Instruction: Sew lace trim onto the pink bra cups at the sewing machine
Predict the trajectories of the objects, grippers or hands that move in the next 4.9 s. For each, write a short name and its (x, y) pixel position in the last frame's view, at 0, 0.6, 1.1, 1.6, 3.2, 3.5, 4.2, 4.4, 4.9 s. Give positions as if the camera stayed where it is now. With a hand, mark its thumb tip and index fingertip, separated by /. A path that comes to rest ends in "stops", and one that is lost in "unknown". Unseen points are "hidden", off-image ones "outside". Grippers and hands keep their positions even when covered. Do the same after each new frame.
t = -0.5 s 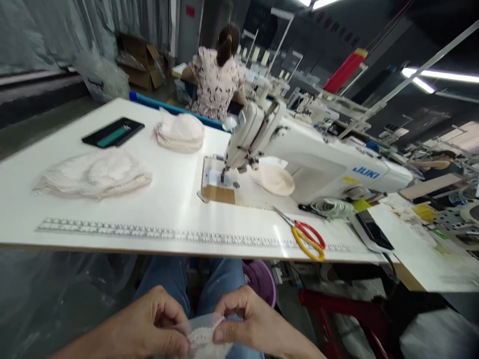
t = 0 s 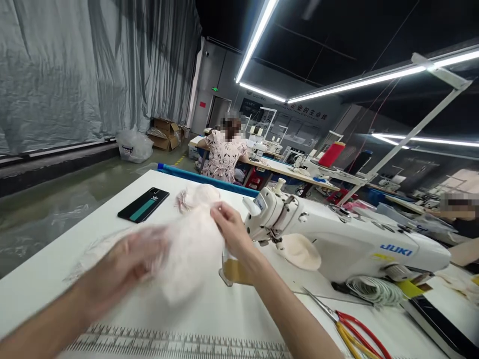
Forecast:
pale pink lace cup with lining: (191, 249) (204, 200) (200, 198) stops
pale lace cup piece: hidden hidden (124, 253) (125, 252) hidden (232, 267) (232, 281) (229, 282) (238, 279)
pale lace cup piece: hidden hidden hidden hidden (336, 292) (358, 309) (283, 300) (283, 297) (283, 293)
left hand: (177, 239)/(182, 232) (194, 199)/(192, 193) (145, 263)/(148, 270) (145, 247)/(145, 258) unknown
right hand: (210, 206)/(207, 212) (213, 191)/(216, 190) (160, 255)/(156, 256) (167, 239)/(161, 247) (405, 300)/(403, 303) (348, 296)/(341, 298) (293, 320)/(278, 297) (277, 335)/(260, 302) (289, 341)/(268, 303)

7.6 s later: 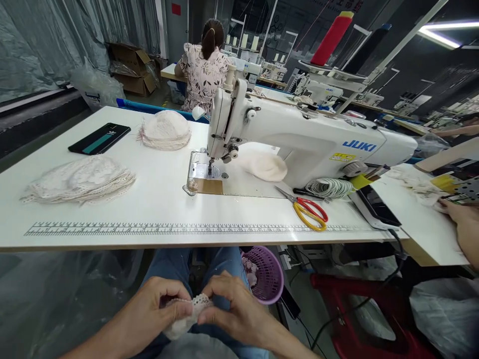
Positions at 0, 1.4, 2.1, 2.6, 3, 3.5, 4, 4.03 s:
pale lace cup piece: (186, 315) (212, 306) (214, 305) (217, 304) (213, 311) (210, 311) stops
pale lace cup piece: (187, 317) (213, 308) (215, 307) (219, 306) (214, 313) (211, 312) stops
red and yellow scissors: (305, 209) (305, 209) (305, 209) (305, 209) (304, 210) (316, 226) (252, 317) (252, 317)
left hand: (195, 302)/(187, 322) (227, 304)/(213, 312) (231, 290)/(221, 311) (228, 287)/(225, 297) (223, 295)/(222, 301) (221, 295)/(223, 309) (220, 297)/(220, 311) (221, 297)/(220, 312)
right hand: (193, 319)/(201, 306) (217, 300)/(222, 299) (221, 307)/(225, 299) (302, 229)/(295, 226) (312, 214)/(308, 208) (320, 233)/(317, 222) (268, 353)/(250, 306) (267, 353)/(251, 308)

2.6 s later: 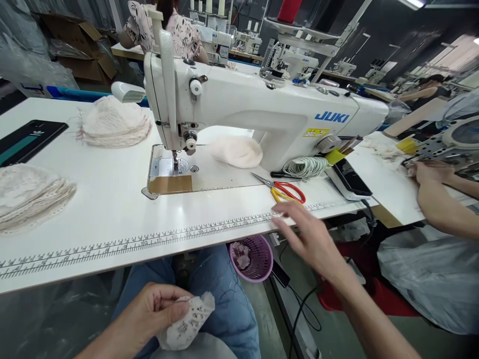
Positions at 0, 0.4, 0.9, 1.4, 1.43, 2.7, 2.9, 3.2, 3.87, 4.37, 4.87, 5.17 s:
pale lace cup piece: (187, 319) (182, 329) (175, 333) (174, 331) (173, 331) (173, 335) (170, 338) (169, 339) (173, 333) (169, 330) (176, 286) (177, 297)
pale lace cup piece: (189, 321) (188, 324) (191, 323) (189, 325) (189, 325) (193, 325) (193, 327) (193, 328) (188, 325) (178, 318) (185, 273) (187, 279)
red and yellow scissors: (283, 190) (280, 194) (291, 211) (231, 320) (231, 320) (232, 310) (229, 314) (230, 315) (266, 267) (272, 192) (283, 197) (283, 197)
left hand: (196, 300)/(200, 305) (190, 311)/(196, 311) (185, 315)/(195, 322) (186, 316)/(192, 325) (186, 316)/(192, 326) (186, 317)/(193, 324) (186, 316)/(188, 335) (185, 316)/(192, 333) (183, 311)/(193, 314) (176, 298)/(186, 298) (158, 283)/(184, 261) (164, 290)/(184, 263)
right hand: (274, 219)/(268, 215) (288, 198)/(284, 191) (294, 219)/(292, 206) (247, 354)/(228, 308) (246, 355)/(229, 309) (236, 344)/(236, 312) (232, 346)/(228, 312) (228, 357)/(231, 315) (251, 284)/(260, 273) (268, 211)/(268, 213) (181, 284)/(180, 290) (181, 280)/(184, 291)

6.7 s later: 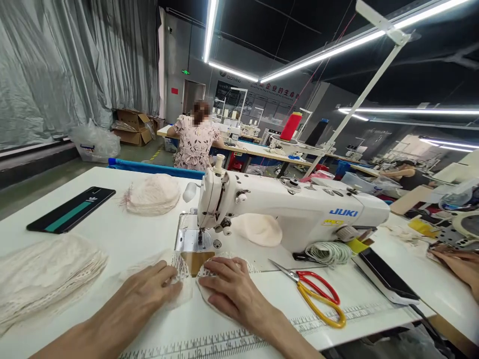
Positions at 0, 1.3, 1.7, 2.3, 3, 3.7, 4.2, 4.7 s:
pale lace cup piece: (159, 276) hidden (163, 264) stops
sheer mesh cup lining: hidden (261, 236) (285, 257) outside outside (169, 347) (170, 318) (172, 326)
sheer mesh cup lining: hidden (264, 235) (288, 258) outside outside (174, 347) (174, 317) (176, 325)
right hand: (209, 299)/(199, 285) (272, 226)/(270, 234) (309, 240)/(307, 256) (284, 350)/outside (266, 351)/outside (192, 344)/(210, 334) (192, 283)/(203, 293) (198, 296)/(208, 304)

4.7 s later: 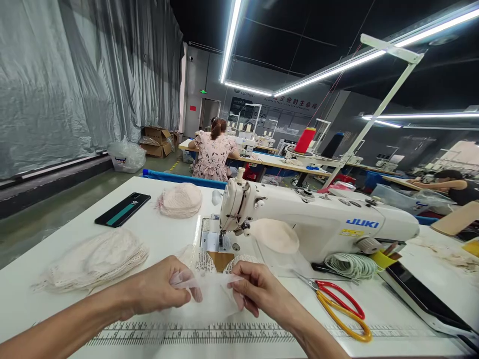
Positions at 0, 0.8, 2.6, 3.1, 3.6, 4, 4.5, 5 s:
pale lace cup piece: (241, 265) (241, 265) hidden (256, 273) (250, 276) stops
sheer mesh cup lining: (208, 299) (205, 300) (283, 285) (347, 313) outside outside outside (266, 335)
sheer mesh cup lining: (211, 299) (208, 300) (286, 286) (353, 314) outside outside outside (280, 342)
right hand: (227, 279)/(235, 290) (224, 279)/(232, 288) (311, 289)/(308, 278) (444, 317)/(420, 316) outside outside outside (287, 315)/(285, 337)

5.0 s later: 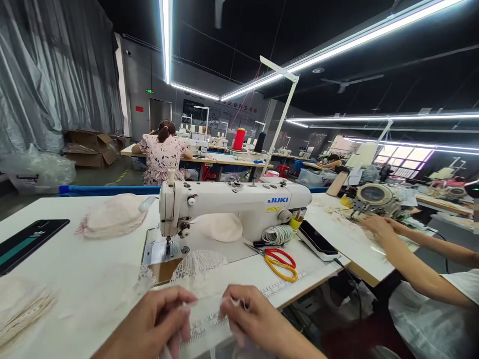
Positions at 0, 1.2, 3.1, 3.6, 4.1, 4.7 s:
pale lace cup piece: (123, 286) hidden hidden hidden outside outside
pale lace cup piece: (201, 269) (233, 262) stops
sheer mesh cup lining: (201, 324) hidden hidden hidden outside outside
sheer mesh cup lining: (213, 324) (239, 266) stops
right hand: (219, 296)/(220, 317) (242, 242)/(246, 247) unknown

